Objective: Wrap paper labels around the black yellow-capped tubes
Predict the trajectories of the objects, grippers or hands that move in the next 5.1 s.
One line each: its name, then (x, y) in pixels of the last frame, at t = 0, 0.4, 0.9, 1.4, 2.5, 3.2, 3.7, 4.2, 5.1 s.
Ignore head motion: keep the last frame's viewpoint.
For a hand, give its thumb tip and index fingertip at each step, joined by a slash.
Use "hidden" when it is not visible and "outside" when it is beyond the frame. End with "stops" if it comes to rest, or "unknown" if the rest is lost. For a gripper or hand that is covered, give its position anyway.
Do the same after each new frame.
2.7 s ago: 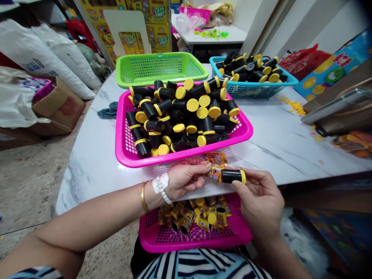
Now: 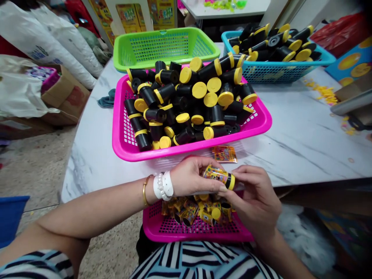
black tube with yellow cap: (222, 177) (222, 177) (213, 175) (216, 171) (217, 166) (223, 175) (223, 178) (218, 186) hidden
yellow printed label sleeve: (216, 174) (215, 171) (210, 172) (213, 169) (214, 164) (220, 173) (221, 176) (217, 184) hidden
left hand: (229, 190)/(224, 176) (232, 184)/(228, 174) (230, 180)/(220, 173) (227, 180)/(221, 171) (224, 175)/(219, 163) (230, 182)/(227, 171) (227, 174)/(221, 174) (231, 172)/(215, 188) (217, 162)/(210, 161)
right hand: (222, 188)/(234, 177) (225, 188)/(232, 174) (219, 184)/(220, 172) (225, 184)/(226, 168) (224, 176)/(227, 165) (230, 180)/(230, 174) (229, 183)/(232, 182) (225, 194)/(224, 189) (224, 159)/(222, 162)

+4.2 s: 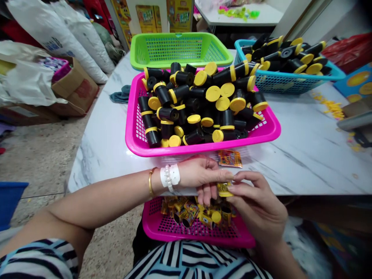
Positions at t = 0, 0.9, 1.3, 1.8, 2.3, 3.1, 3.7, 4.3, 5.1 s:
black tube with yellow cap: hidden hidden hidden hidden hidden (275, 126) (247, 172) (243, 174) (238, 176)
yellow printed label sleeve: hidden (226, 156) (232, 176) (237, 176) (230, 176) (226, 167) (226, 167) (225, 166) (223, 166)
left hand: (240, 176)/(221, 190) (224, 165)/(216, 164) (228, 174)/(222, 179) (231, 174)/(227, 188) (230, 170)/(220, 174) (219, 160)/(216, 172) (221, 161)/(220, 168) (220, 159)/(218, 169) (219, 159)/(221, 171)
right hand: (231, 197)/(232, 192) (232, 163)/(229, 165) (235, 178)/(235, 170) (244, 172)/(242, 189) (245, 172)/(241, 175) (270, 129)/(283, 113) (249, 174)/(257, 164) (240, 181)/(252, 173) (238, 184)/(250, 175)

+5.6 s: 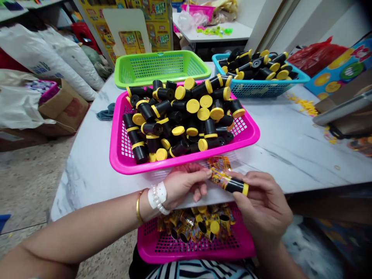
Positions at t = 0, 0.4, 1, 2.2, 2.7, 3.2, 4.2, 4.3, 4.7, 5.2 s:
black tube with yellow cap: (235, 186) (231, 196) (215, 185) (218, 196) (215, 195) (212, 198) (215, 189) (217, 189) (219, 190) (213, 195)
yellow printed label sleeve: (220, 179) (217, 188) (210, 181) (216, 192) (214, 194) (211, 197) (211, 186) (212, 186) (217, 187) (213, 193)
left hand: (213, 174)/(212, 180) (225, 205)/(223, 190) (223, 190)/(218, 182) (227, 193)/(214, 198) (226, 179)/(213, 198) (227, 189)/(216, 193) (221, 190)/(222, 186) (220, 191)/(225, 187) (223, 178)/(212, 186) (224, 183)/(212, 187)
right hand: (233, 191)/(243, 184) (233, 208)/(244, 195) (223, 195)/(226, 180) (224, 205)/(221, 194) (223, 204)/(219, 195) (224, 202)/(220, 197) (212, 199)/(218, 189) (211, 198)/(215, 189) (224, 193)/(224, 184) (221, 200)/(221, 201)

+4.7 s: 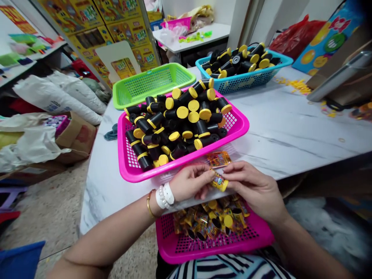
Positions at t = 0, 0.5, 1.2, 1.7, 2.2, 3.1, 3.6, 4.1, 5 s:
black tube with yellow cap: (220, 183) (215, 188) (217, 207) hidden hidden hidden hidden hidden hidden
yellow printed label sleeve: (218, 181) (215, 187) (216, 204) hidden hidden hidden hidden hidden hidden
yellow printed label sleeve: hidden hidden hidden (212, 162) (212, 172) (210, 180) (213, 172) (210, 169) (212, 174)
left hand: (220, 171)/(214, 181) (220, 175)/(215, 181) (227, 190)/(216, 184) (210, 170)/(207, 174) (210, 173)/(209, 178) (205, 171)/(207, 179) (214, 175)/(211, 176) (211, 175)/(214, 173) (218, 175)/(206, 179)
right hand: (225, 185)/(224, 177) (224, 192)/(222, 192) (229, 212)/(219, 215) (219, 156)/(217, 156) (217, 174)/(215, 168) (215, 173)/(214, 174) (223, 172)/(223, 182) (218, 176)/(218, 180) (192, 129)/(207, 132)

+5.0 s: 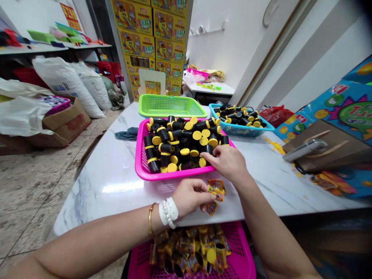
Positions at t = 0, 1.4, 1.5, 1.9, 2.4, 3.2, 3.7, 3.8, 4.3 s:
black tube with yellow cap: hidden (228, 194) (229, 193) (231, 195) (220, 200) (217, 201) (218, 201) stops
yellow printed label sleeve: (216, 195) (214, 190) (215, 190) (218, 190) (211, 196) (214, 200) (214, 202) stops
left hand: (222, 196)/(209, 198) (215, 186)/(208, 192) (217, 187)/(209, 193) (213, 186)/(213, 193) (223, 200)/(218, 195) (220, 204)/(220, 197) (223, 193)/(212, 201) (224, 195)/(213, 202) (225, 194)/(214, 204)
right hand: (204, 153)/(215, 158) (225, 200)/(227, 191) (226, 198)/(228, 187) (225, 202)/(231, 191) (224, 209)/(224, 190) (220, 207)/(223, 200) (221, 210)/(225, 189) (220, 211)/(222, 194) (221, 212)/(221, 194)

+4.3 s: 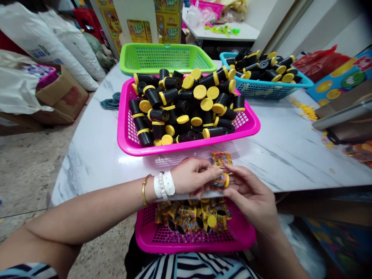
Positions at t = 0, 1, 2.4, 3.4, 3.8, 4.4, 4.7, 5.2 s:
black tube with yellow cap: hidden hidden hidden (250, 131) (233, 167) (230, 170) (233, 168) (229, 173)
yellow printed label sleeve: hidden (210, 179) (217, 178) (214, 165) stops
left hand: (231, 171)/(215, 180) (209, 169)/(206, 173) (224, 177)/(220, 176) (210, 161)/(209, 166) (207, 159)/(211, 164) (209, 157)/(209, 164) stops
right hand: (223, 189)/(225, 169) (216, 195)/(212, 185) (226, 175)/(225, 187) (249, 134)/(251, 107) (235, 172)/(237, 161) (233, 175)/(235, 165) (234, 172)/(235, 163) (228, 178)/(232, 167)

